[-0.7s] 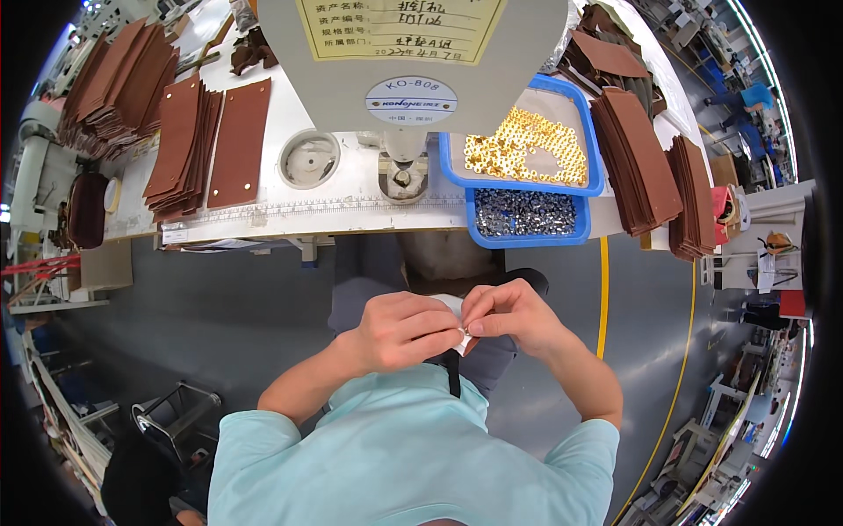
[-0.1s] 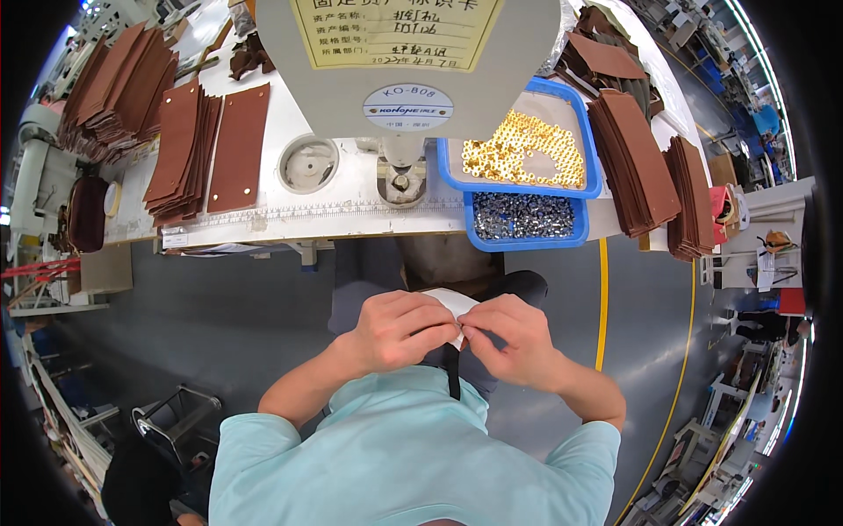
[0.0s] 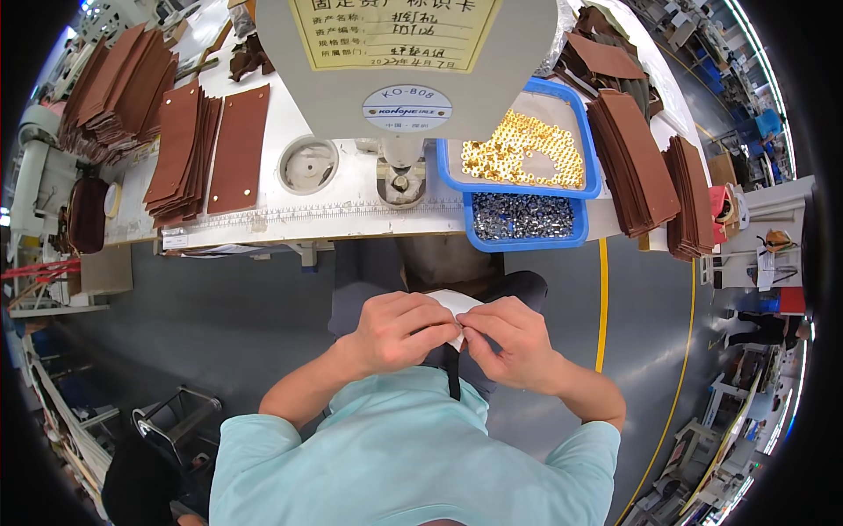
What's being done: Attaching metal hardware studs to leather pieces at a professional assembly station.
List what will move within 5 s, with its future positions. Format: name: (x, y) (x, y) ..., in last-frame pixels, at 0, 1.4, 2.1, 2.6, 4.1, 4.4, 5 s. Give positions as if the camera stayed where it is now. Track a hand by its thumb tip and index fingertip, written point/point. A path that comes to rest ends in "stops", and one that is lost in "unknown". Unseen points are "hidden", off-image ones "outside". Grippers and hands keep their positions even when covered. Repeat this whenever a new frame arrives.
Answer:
brown leather panel with white backing: (450, 309) (456, 301) (443, 301) (447, 309) (479, 335) (444, 310) (444, 311)
small gold stud: hidden hidden (524, 151) (533, 168) hidden hidden hidden
small silver stud backing: hidden hidden hidden hidden (499, 218) (489, 289) (467, 328)
left hand: (443, 330)/(451, 328) (387, 304)/(388, 292) (433, 273)/(441, 260) (435, 270)/(447, 261) (464, 328)/(470, 319) (459, 335)/(462, 335) (458, 335)/(461, 337)
right hand: (470, 331)/(463, 322) (521, 303)/(523, 293) (528, 156)/(528, 149) (531, 179)/(533, 173) (502, 222)/(504, 217) (496, 284)/(493, 277) (472, 328)/(470, 329)

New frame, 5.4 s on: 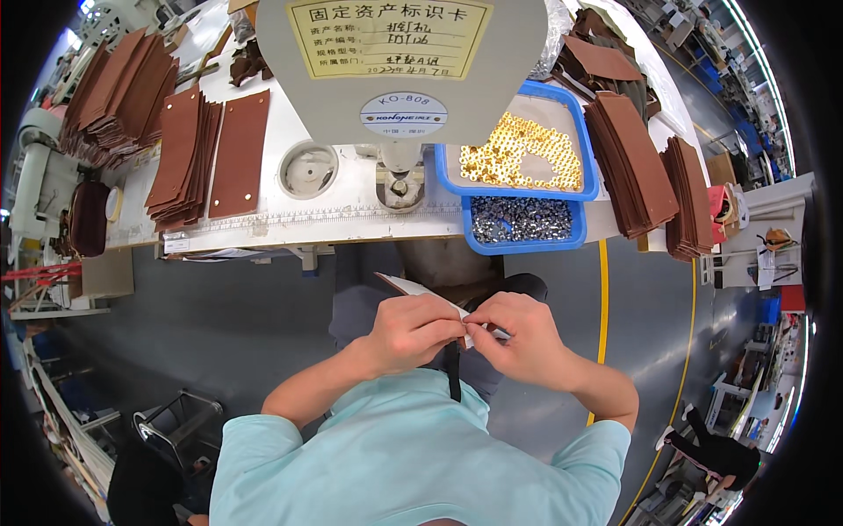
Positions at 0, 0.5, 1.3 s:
brown leather panel with white backing: (441, 306) (471, 336) (470, 321)
left hand: (456, 333)/(461, 329) (455, 337)/(459, 328) (466, 329)/(471, 311)
right hand: (473, 329)/(471, 324) (462, 356)/(470, 329) (474, 331)/(476, 319)

